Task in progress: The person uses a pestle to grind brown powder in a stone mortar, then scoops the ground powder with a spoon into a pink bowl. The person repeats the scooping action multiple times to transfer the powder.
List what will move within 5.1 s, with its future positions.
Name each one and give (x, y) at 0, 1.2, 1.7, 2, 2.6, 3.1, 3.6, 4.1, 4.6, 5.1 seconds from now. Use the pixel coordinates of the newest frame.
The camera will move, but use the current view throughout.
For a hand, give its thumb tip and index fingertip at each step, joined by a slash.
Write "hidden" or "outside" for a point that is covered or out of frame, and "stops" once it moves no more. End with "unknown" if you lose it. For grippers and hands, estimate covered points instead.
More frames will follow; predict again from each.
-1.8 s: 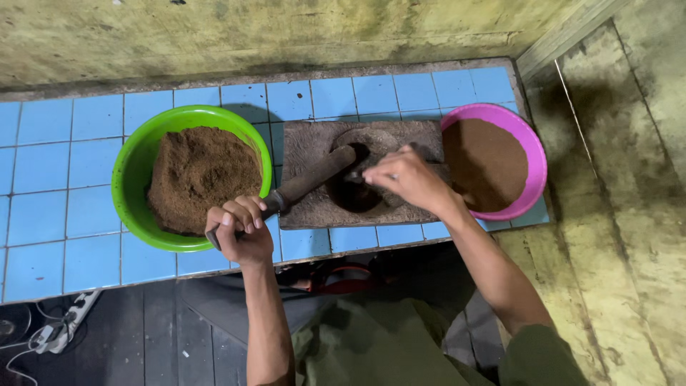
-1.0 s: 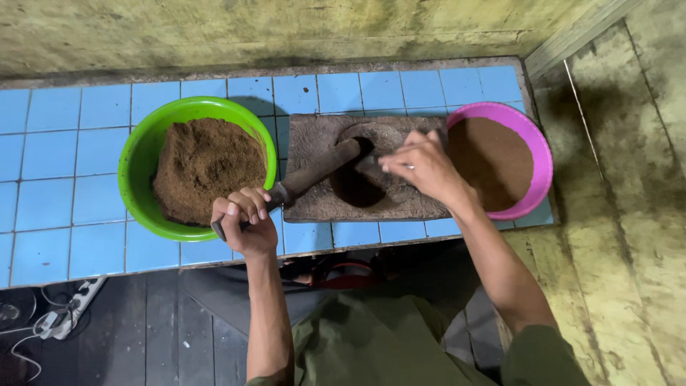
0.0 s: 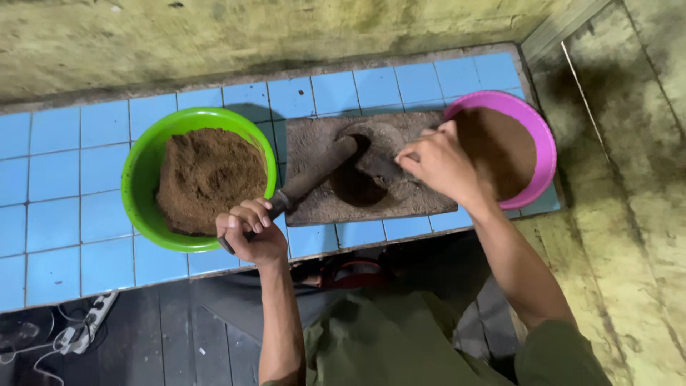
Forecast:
metal spoon: (393, 165) (375, 162) (373, 191) (375, 191) (386, 184) (385, 190) (381, 169) (377, 167) (386, 191) (387, 186)
right hand: (398, 163)/(402, 165) (380, 163)/(378, 164) (366, 190)/(366, 192) (372, 191)/(367, 192) (393, 187)/(395, 190) (391, 189)/(392, 191) (386, 174)/(384, 171) (381, 170)/(381, 170) (381, 191)/(382, 194) (393, 187)/(395, 190)

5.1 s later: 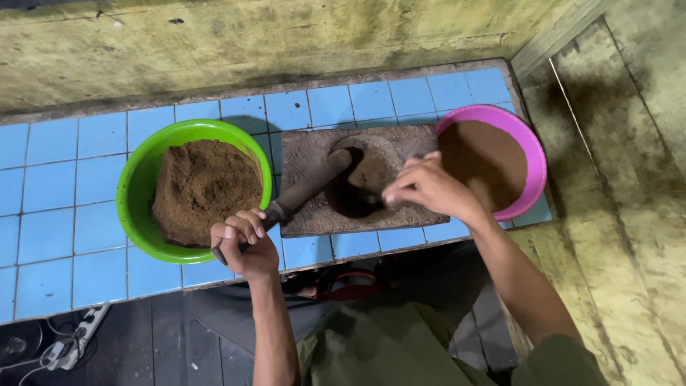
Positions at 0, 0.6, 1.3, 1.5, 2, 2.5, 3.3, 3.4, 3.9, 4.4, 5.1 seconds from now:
dark cylindrical pestle: (285, 205) (285, 205) (286, 205) (287, 203) (288, 203) (291, 199) (267, 196) (266, 199) (274, 205) (283, 201) (281, 192)
metal spoon: (379, 198) (373, 198) (374, 193) (379, 189) (379, 180) (381, 186) (409, 186) (407, 188) (419, 171) (423, 170) (423, 167)
left hand: (229, 231)/(239, 245) (229, 232)/(239, 246) (238, 238)/(246, 242) (244, 246)/(246, 240) (250, 240)/(243, 229) (269, 228)/(260, 212) (275, 255)/(272, 253) (282, 257)/(279, 252) (295, 261)/(293, 260) (303, 247)/(301, 249) (289, 220)/(276, 228)
right hand: (385, 199)/(387, 203) (368, 199)/(369, 202) (381, 198)/(379, 197) (378, 195)/(384, 198) (379, 181)/(381, 174) (373, 191)/(381, 192) (411, 189)/(406, 192) (413, 186)/(408, 191) (434, 166)/(424, 173) (440, 164)/(427, 172) (441, 160)/(428, 170)

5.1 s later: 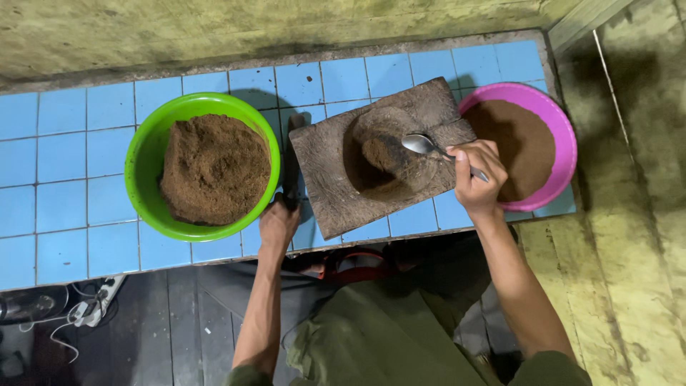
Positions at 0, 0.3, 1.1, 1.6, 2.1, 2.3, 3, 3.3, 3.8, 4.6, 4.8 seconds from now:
dark cylindrical pestle: (290, 172) (294, 171) (310, 157) stops
metal spoon: (443, 154) (446, 155) (449, 155) (447, 112) (433, 113) (417, 109) (432, 103) (435, 106) (468, 115) (457, 136) (459, 122)
rectangular stone mortar: (384, 157) (387, 157) (386, 156) (373, 149) (378, 151) (378, 156) (412, 150) (418, 150) (436, 140) stops
left hand: (299, 201)/(285, 209) (303, 204)/(283, 200) (277, 152)/(284, 140) (301, 177)/(285, 164) (340, 136)/(342, 109) (338, 165)/(330, 116) (411, 170)/(409, 123) (430, 170)/(428, 125) (437, 157)/(415, 112) (433, 142)/(413, 111) (431, 144)/(413, 113)
right hand: (463, 148)/(448, 158) (464, 149)/(450, 157) (471, 139)/(454, 150) (470, 85)/(448, 98) (461, 89)/(450, 67) (435, 79)/(423, 60) (455, 73)/(429, 68) (459, 75)/(437, 70) (462, 115)/(457, 113) (452, 138)/(448, 135) (447, 129)/(447, 124)

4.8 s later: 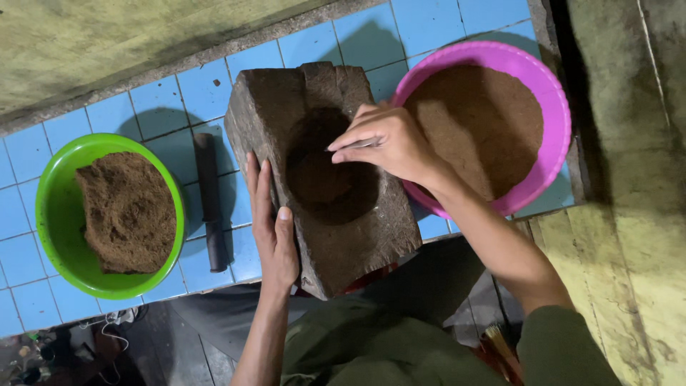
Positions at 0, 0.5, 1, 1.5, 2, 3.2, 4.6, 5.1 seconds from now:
metal spoon: (348, 147) (347, 146) (354, 143) (333, 162) (332, 166) (340, 133) (365, 184) (372, 179)
right hand: (333, 159)/(333, 153) (342, 149)/(342, 144) (360, 150)/(352, 143) (325, 171)/(321, 166) (321, 171)/(314, 172) (332, 132)/(329, 141) (383, 190)/(368, 185) (390, 184)/(381, 184)

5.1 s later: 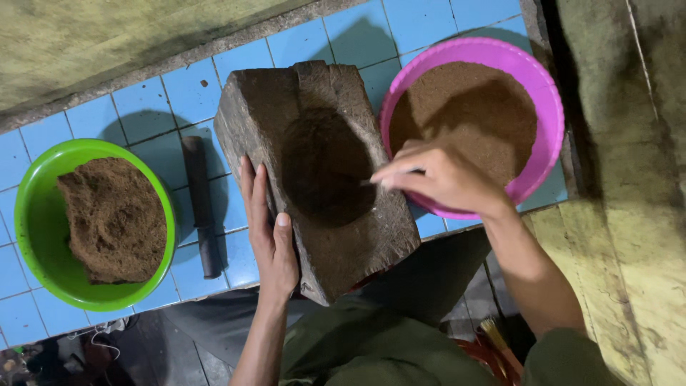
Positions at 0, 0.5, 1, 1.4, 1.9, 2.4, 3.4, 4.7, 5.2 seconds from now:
metal spoon: (370, 181) (357, 193) (356, 183) (336, 206) (359, 157) (325, 140) (336, 131) (363, 121) (381, 168)
right hand: (388, 186)/(379, 186) (359, 194)/(348, 191) (360, 183)/(351, 180) (342, 205)/(332, 208) (360, 153)/(354, 156) (317, 135)/(312, 145) (328, 128)/(324, 129) (371, 123)/(364, 115) (384, 166)/(373, 159)

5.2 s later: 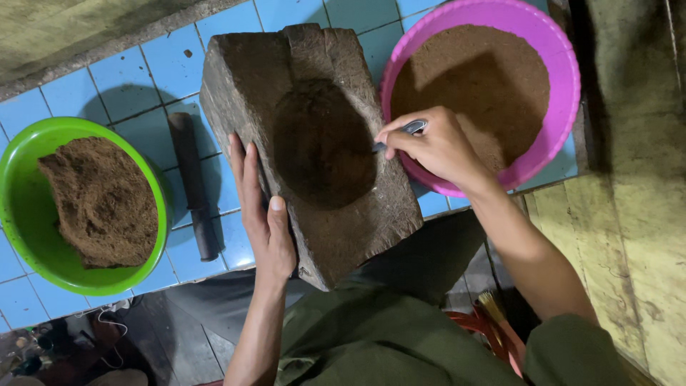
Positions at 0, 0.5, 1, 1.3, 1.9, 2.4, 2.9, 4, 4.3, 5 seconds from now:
metal spoon: (382, 145) (413, 121) (527, 95) (539, 91) (356, 117) (370, 146) (391, 148) (396, 166) (383, 154) (378, 142)
right hand: (384, 142)/(373, 135) (435, 113)/(427, 108) (547, 95)/(542, 88) (552, 102)/(547, 88) (364, 122)/(356, 116) (376, 140)/(371, 142) (413, 136)/(405, 131) (416, 160)/(406, 163) (397, 164)/(389, 156) (387, 147)/(382, 143)

